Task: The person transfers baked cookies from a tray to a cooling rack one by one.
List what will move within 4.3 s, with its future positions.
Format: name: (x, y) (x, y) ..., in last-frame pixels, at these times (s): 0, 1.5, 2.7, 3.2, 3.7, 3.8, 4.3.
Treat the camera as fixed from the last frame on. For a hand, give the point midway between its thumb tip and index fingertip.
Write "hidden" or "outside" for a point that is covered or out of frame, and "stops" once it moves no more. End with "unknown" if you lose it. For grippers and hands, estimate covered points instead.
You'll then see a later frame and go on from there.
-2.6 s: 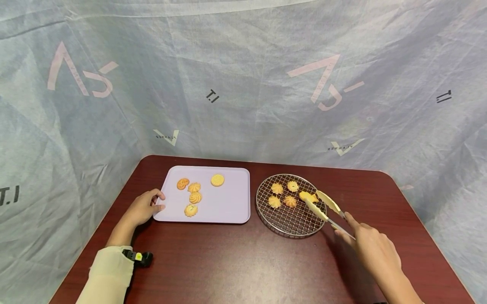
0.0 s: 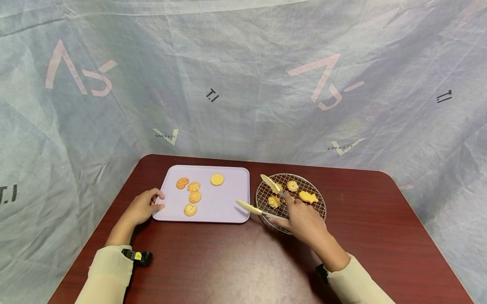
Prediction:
metal tongs with pale yellow tips: (270, 203) (246, 198) (238, 190) (235, 188) (236, 189) (237, 190) (241, 194)
right hand: (278, 205) (252, 200) (242, 191) (240, 190) (242, 193) (243, 194) (246, 198)

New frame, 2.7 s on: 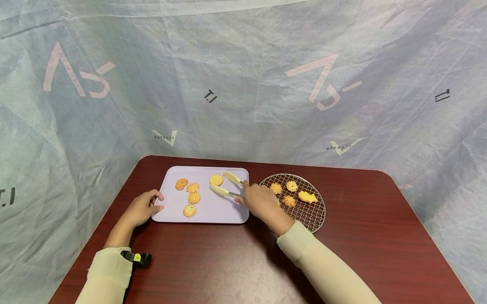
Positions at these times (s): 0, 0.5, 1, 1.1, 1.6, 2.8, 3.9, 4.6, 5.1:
metal tongs with pale yellow tips: (237, 191) (234, 189) (235, 190) (236, 191) (240, 195) (257, 204) (286, 214) (304, 227) (307, 229)
flat round yellow cookie: (216, 180) (218, 179) (219, 181) (219, 181) (221, 185) (235, 193) (261, 198) (277, 209) (280, 213)
right hand: (241, 191) (239, 190) (241, 193) (242, 195) (245, 198) (263, 207) (294, 217) (310, 230) (314, 234)

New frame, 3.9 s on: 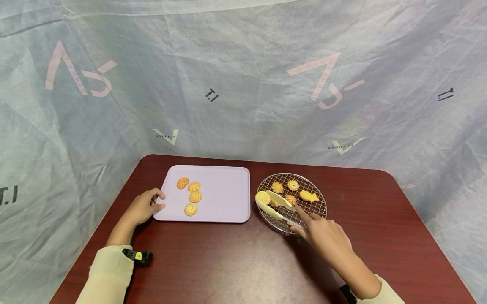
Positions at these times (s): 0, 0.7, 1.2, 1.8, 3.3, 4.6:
metal tongs with pale yellow tips: (288, 214) (305, 226) (308, 229) (308, 227) (239, 208) (212, 201)
flat round yellow cookie: (263, 198) (279, 209) (282, 212) stops
right hand: (295, 217) (311, 230) (315, 233) (314, 231) (245, 209) (218, 204)

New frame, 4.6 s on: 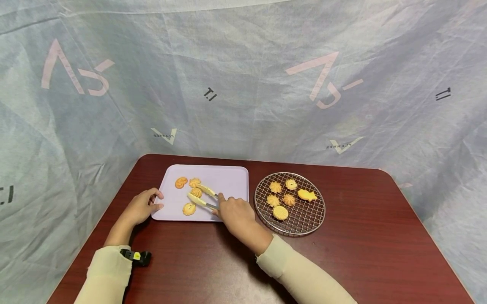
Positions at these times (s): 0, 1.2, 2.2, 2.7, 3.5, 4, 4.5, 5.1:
metal tongs with pale yellow tips: (211, 201) (243, 208) (305, 225) (318, 228) (287, 225) (246, 218) (219, 210) (209, 212)
ridged swirl cookie: (196, 193) (223, 197) (284, 209) (297, 214) stops
right hand: (217, 204) (249, 212) (312, 231) (325, 235) (293, 228) (254, 220) (226, 213) (215, 214)

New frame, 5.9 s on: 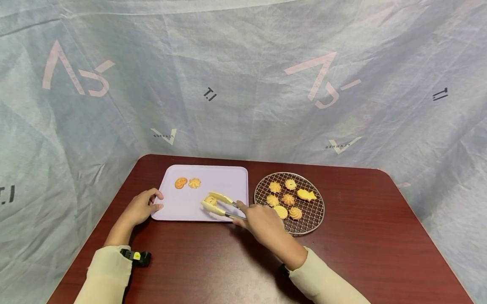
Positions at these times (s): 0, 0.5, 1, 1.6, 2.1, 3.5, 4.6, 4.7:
metal tongs with pale yellow tips: (229, 209) (264, 211) (313, 217) (331, 224) (333, 225) (238, 204) (209, 190) (207, 190)
ring-shaped piped cookie: (211, 201) (244, 199) (291, 200) (311, 208) stops
right hand: (235, 213) (270, 215) (320, 224) (339, 229) (340, 230) (244, 206) (214, 192) (213, 193)

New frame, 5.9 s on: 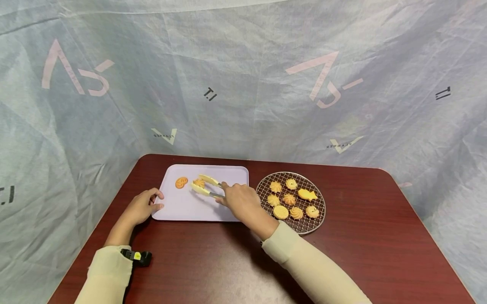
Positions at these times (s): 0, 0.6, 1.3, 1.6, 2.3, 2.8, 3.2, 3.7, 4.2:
metal tongs with pale yellow tips: (215, 190) (222, 189) (232, 190) (235, 191) (242, 192) (251, 196) (261, 198) (270, 202) (277, 201)
flower-shaped cookie: (199, 182) (206, 180) (214, 180) (218, 181) (224, 181) (232, 184) (242, 186) (251, 190) (258, 190)
right hand: (219, 192) (227, 193) (236, 193) (240, 194) (247, 195) (257, 200) (266, 202) (275, 206) (282, 206)

